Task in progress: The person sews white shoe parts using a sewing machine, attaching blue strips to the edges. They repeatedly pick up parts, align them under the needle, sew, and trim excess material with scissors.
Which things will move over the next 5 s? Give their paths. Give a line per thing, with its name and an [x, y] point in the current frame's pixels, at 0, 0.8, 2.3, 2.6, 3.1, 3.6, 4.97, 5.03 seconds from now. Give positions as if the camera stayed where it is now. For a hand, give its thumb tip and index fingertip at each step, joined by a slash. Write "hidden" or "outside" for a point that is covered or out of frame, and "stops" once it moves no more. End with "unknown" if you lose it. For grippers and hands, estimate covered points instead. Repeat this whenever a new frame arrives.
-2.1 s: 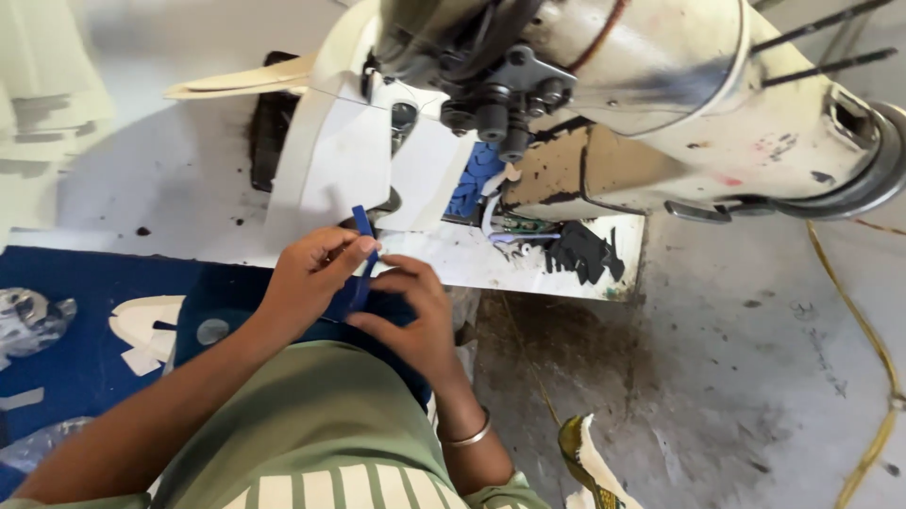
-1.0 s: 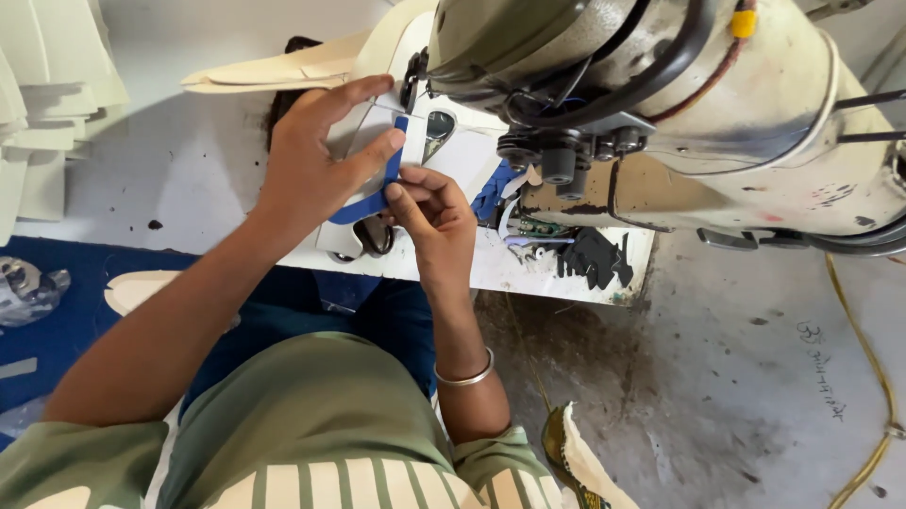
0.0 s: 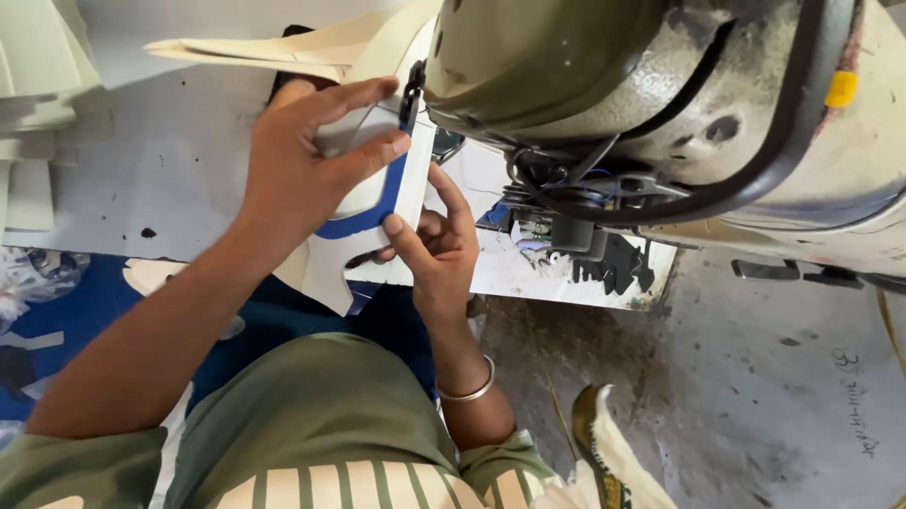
blue angled strip: [388, 204] [386, 173] [402, 124] [395, 76] [365, 58] [341, 30] stops
white shoe upper: [368, 177] [365, 149] [369, 126] [364, 108] [335, 94] [272, 84] [289, 97] [289, 97]
black scissors: [365, 259] [365, 259] [365, 259] [365, 259] [365, 259] [357, 244] [356, 226] [357, 224]
left hand: [395, 145]/[386, 89] [388, 147]/[389, 78] [383, 159]/[395, 98] [388, 147]/[387, 70] [397, 176]/[366, 94] [345, 204]/[277, 147] [8, 33]/outside [153, 17]/outside
right hand: [391, 222]/[427, 169] [396, 188]/[438, 135] [414, 177]/[472, 125] [428, 202]/[485, 142] [500, 149]/[502, 147] [355, 251]/[369, 230] [369, 246]/[384, 223] [367, 248]/[379, 227]

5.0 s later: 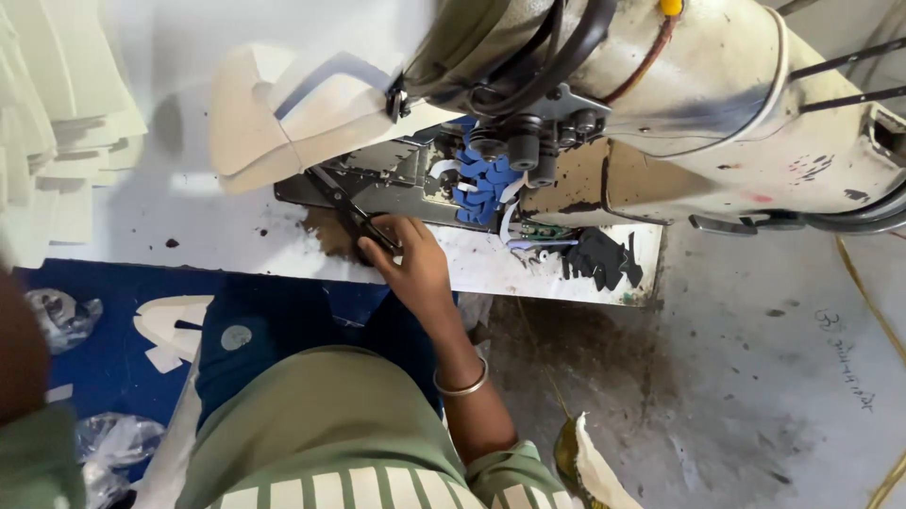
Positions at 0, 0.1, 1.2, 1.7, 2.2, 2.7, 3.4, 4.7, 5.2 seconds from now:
blue angled strip: [340, 65] [340, 65] [426, 191] [406, 174] [408, 168] [395, 144] [405, 101] [392, 68] [392, 68]
white shoe upper: [297, 113] [297, 113] [409, 188] [410, 204] [395, 208] [349, 180] [351, 142] outside outside
left hand: [98, 67]/[123, 18] [203, 54]/[236, 15] [415, 193]/[391, 134] [394, 176]/[396, 127] [376, 161]/[380, 127] [337, 226]/[333, 200] [338, 173]/[323, 141] [215, 106]/[209, 95] unknown
right hand: [365, 244]/[377, 225] [363, 246]/[373, 229] [559, 193]/[565, 182] [482, 238]/[494, 227] [437, 242]/[445, 229] [430, 199]/[441, 172] [439, 153]/[439, 168] [447, 196]/[443, 206] [393, 258]/[394, 259]

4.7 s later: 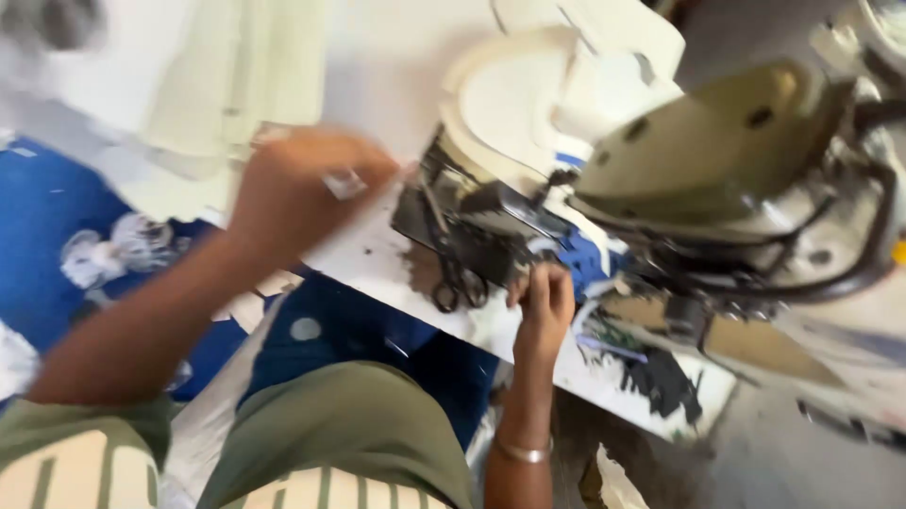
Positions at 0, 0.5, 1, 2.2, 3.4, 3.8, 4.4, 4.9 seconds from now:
white shoe upper: hidden hidden hidden [478, 239] [492, 231] [499, 229] [477, 265] [480, 261]
right hand: [542, 269]/[534, 276] [467, 307]/[467, 306] [451, 320]/[456, 309] [516, 291]/[517, 269] unknown

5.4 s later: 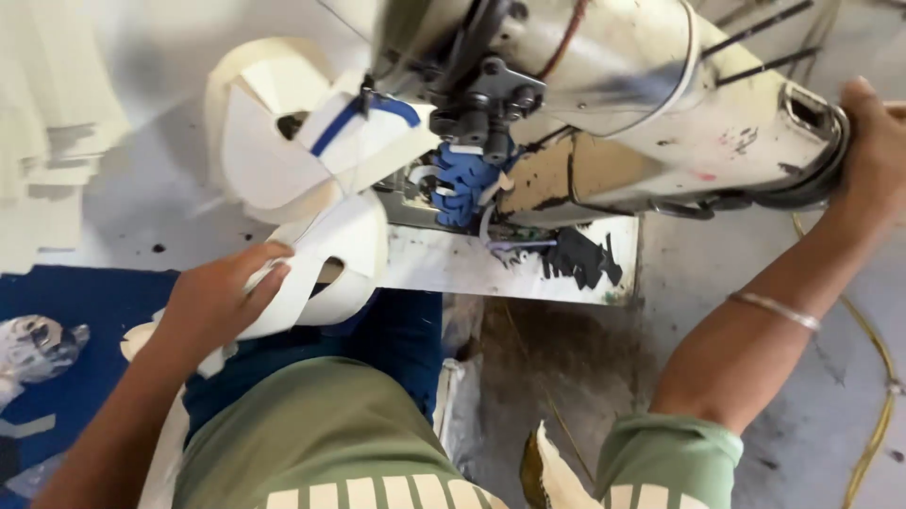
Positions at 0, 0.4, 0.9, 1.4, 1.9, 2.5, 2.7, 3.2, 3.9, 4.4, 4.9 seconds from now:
blue angled strip: [354, 109] [354, 109] [341, 114] [289, 84] [261, 79] stops
white shoe upper: [297, 130] [297, 130] [273, 131] [224, 64] stops
white shoe upper: [309, 271] [282, 255] [277, 270] stops
small metal cover plate: hidden hidden hidden [330, 132] hidden hidden hidden [338, 262] [377, 144] [353, 126] [348, 127]
left hand: [285, 271]/[288, 255] [236, 218]/[231, 212] [295, 180]/[322, 139] [244, 119]/[259, 71] [342, 109]/[337, 57] [285, 134]/[289, 126] [262, 168]/[238, 181] [311, 280]/[306, 274] [261, 230]/[253, 222] [255, 230]/[248, 221] [252, 233]/[244, 223]
right hand: [863, 85]/[851, 108] [448, 241]/[454, 231] [362, 260]/[369, 246] [389, 278]/[396, 269] [399, 248]/[407, 248] [398, 245]/[406, 250] [404, 240]/[405, 247] [343, 259]/[339, 252] [366, 160]/[367, 143] [352, 135]/[333, 119] [332, 135]/[345, 119]

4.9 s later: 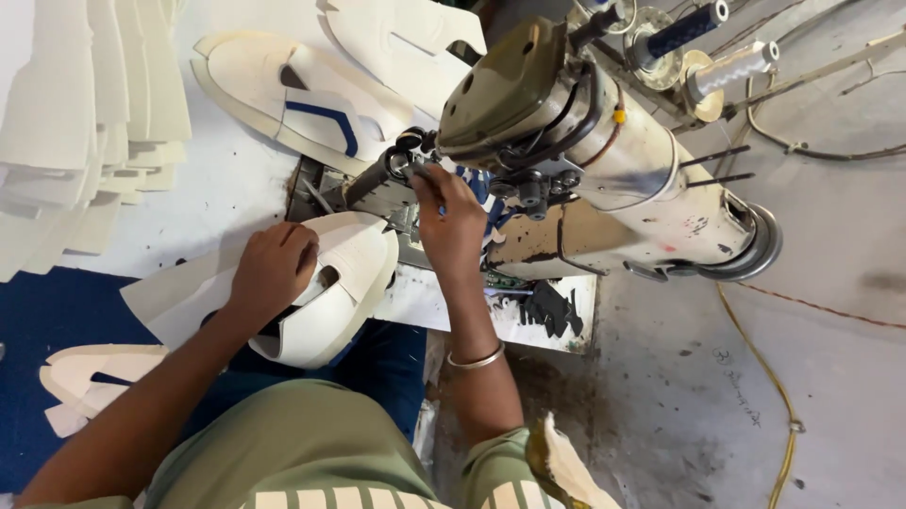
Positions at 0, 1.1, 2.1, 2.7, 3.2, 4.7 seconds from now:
small metal cover plate: [416, 171] [424, 287] hidden hidden hidden hidden
small metal bobbin: [398, 163] [398, 163] [402, 177] [346, 231] [363, 227] [346, 280]
left hand: [312, 250]/[309, 241] [387, 158]/[387, 154] [424, 190]/[388, 156] [360, 239]/[354, 224] [367, 242]/[370, 218] [350, 292]/[353, 269]
right hand: [421, 178]/[432, 167] [449, 280]/[444, 275] [389, 291]/[384, 301] [434, 274]/[421, 279] [418, 252]/[409, 252] [544, 297]/[518, 309]

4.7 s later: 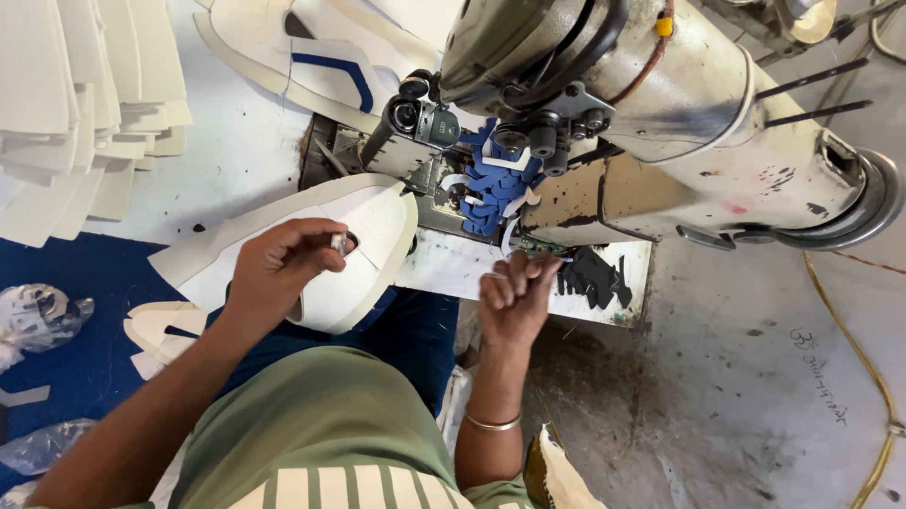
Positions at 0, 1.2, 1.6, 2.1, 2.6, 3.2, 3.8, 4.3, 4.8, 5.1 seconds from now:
small metal bobbin: [340, 243] [368, 158] [351, 165] [427, 118] [397, 123] [422, 127] [420, 111] stops
sewing machine handwheel: [866, 205] [866, 205] [866, 205] [866, 205] [866, 205] [866, 205] [870, 218] [876, 207] [885, 215] [885, 215]
left hand: [338, 257]/[342, 232] [364, 162]/[378, 161] [351, 168]/[354, 165] [411, 129]/[430, 116] [417, 71]/[404, 66] [441, 138]/[427, 121] [427, 157]/[427, 160] [434, 179]/[434, 187] [431, 132]/[423, 122] [411, 193]/[411, 196]
right hand: [560, 267]/[529, 280] [424, 212]/[433, 210] [404, 240]/[429, 262] [490, 337]/[500, 328] [503, 344]/[509, 324] outside/[902, 307] [855, 253]/[847, 232] [904, 210]/[883, 202] [707, 276]/[694, 270] [452, 187]/[437, 182]

